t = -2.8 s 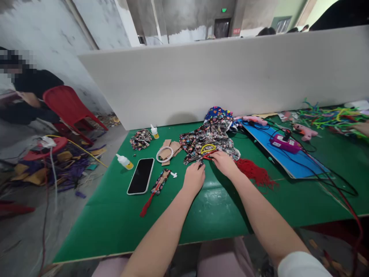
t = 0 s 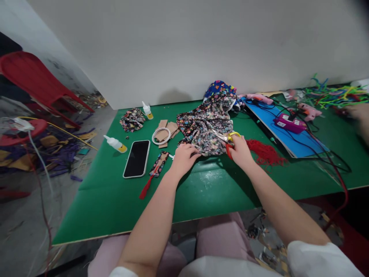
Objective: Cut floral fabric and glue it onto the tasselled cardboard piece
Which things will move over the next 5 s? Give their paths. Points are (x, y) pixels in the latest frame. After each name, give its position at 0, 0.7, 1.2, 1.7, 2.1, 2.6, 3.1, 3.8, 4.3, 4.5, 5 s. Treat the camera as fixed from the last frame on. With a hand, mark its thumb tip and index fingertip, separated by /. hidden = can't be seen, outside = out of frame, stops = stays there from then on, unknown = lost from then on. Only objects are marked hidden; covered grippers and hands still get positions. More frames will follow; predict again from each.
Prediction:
scissors with red and yellow handles: (226, 140) (228, 136) (210, 148) (263, 137) (247, 185) (242, 209) (258, 210) (235, 180) (243, 175) (268, 180) (251, 189)
black floral fabric: (205, 129) (205, 126) (208, 127) (209, 131) (213, 151) (217, 151) (215, 149) (212, 148) (217, 151) stops
left hand: (200, 154)/(199, 154) (200, 141)/(200, 145) (195, 135)/(194, 138) (196, 154)/(197, 157) (183, 154)/(185, 155) (193, 148)/(190, 140) (180, 143)/(187, 138) (169, 124)/(176, 123) (193, 136)/(198, 135) (206, 164)/(206, 154) (216, 207)/(216, 186)
right hand: (225, 145)/(225, 142) (225, 137)/(226, 136) (200, 151)/(208, 146) (240, 135)/(245, 138) (247, 194)/(245, 194) (250, 228)/(241, 213) (264, 219)/(252, 202) (245, 185)/(236, 177) (248, 180)/(241, 172) (258, 182)/(256, 172) (254, 191)/(248, 185)

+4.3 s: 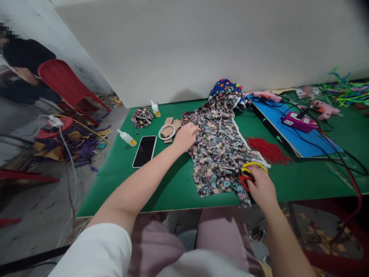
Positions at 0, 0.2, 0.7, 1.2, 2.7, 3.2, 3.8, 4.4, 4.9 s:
scissors with red and yellow handles: (243, 172) (267, 177) (250, 186) hidden (239, 188) (225, 190) (219, 202) (241, 196) (239, 166)
fabric-edged cardboard piece with red tassel: (164, 158) (164, 158) (164, 158) (165, 158) (214, 187) (206, 186) (204, 192) stops
left hand: (195, 132)/(200, 132) (207, 159)/(208, 150) (213, 199)/(215, 181) (165, 167)/(161, 158) (196, 189)/(206, 183) (186, 187)/(195, 181) (177, 190)/(183, 187) (178, 193)/(184, 189) (176, 195)/(183, 190)
right hand: (248, 177)/(242, 169) (257, 178)/(256, 169) (254, 187)/(248, 181) unknown

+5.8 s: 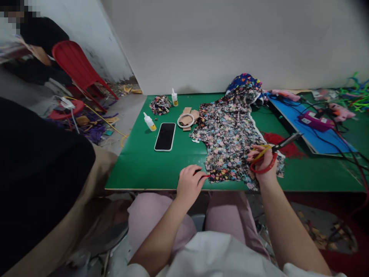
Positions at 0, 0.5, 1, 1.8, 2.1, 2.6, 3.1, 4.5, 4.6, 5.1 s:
scissors with red and yellow handles: (272, 151) (227, 175) (231, 177) (231, 176) (232, 177) (236, 178) (241, 177) (244, 173) stops
fabric-edged cardboard piece with red tassel: (221, 176) (218, 175) (220, 176) (221, 177) (218, 177) (220, 179) (222, 178) (229, 177) stops
left hand: (206, 177)/(206, 176) (208, 176)/(207, 176) (208, 177)/(208, 172) (209, 177)/(209, 175) (210, 178)/(209, 177) (207, 178)/(204, 177) (198, 178)/(197, 176) (221, 180)/(221, 173) (221, 180)/(220, 173) (218, 179)/(217, 173)
right hand: (267, 147)/(253, 147) (235, 175)/(234, 178) (237, 175)/(235, 179) (236, 175)/(235, 178) (236, 176)/(235, 180) (243, 177)/(238, 179) (249, 177)/(239, 176) (244, 177)/(242, 175) (244, 178)/(241, 174) (241, 177)/(242, 175)

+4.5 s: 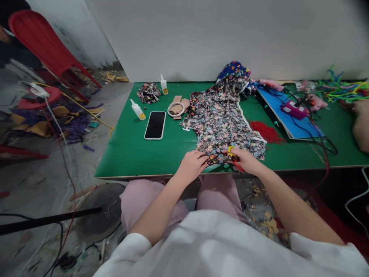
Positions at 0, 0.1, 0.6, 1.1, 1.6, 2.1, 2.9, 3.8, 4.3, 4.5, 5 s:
scissors with red and yellow handles: (230, 158) (230, 158) (229, 157) (229, 158) (224, 158) (243, 155) (245, 161) (244, 188) (239, 183) (237, 180) (235, 179)
fabric-edged cardboard piece with red tassel: (215, 159) (215, 159) (214, 159) (212, 158) (209, 157) (205, 158) stops
left hand: (210, 164)/(209, 158) (209, 164)/(209, 159) (207, 163)/(206, 158) (205, 163)/(203, 154) (204, 166)/(205, 149) (208, 162)/(209, 151) (228, 177)/(226, 159) stops
right hand: (230, 161)/(228, 159) (230, 162)/(227, 159) (228, 161)/(229, 160) (233, 162)/(228, 160) (230, 159)/(225, 159) (234, 159)/(236, 157) (237, 162)/(236, 162) (243, 182)/(237, 202) (236, 178)/(231, 194) (234, 177)/(229, 190) (230, 178)/(225, 187)

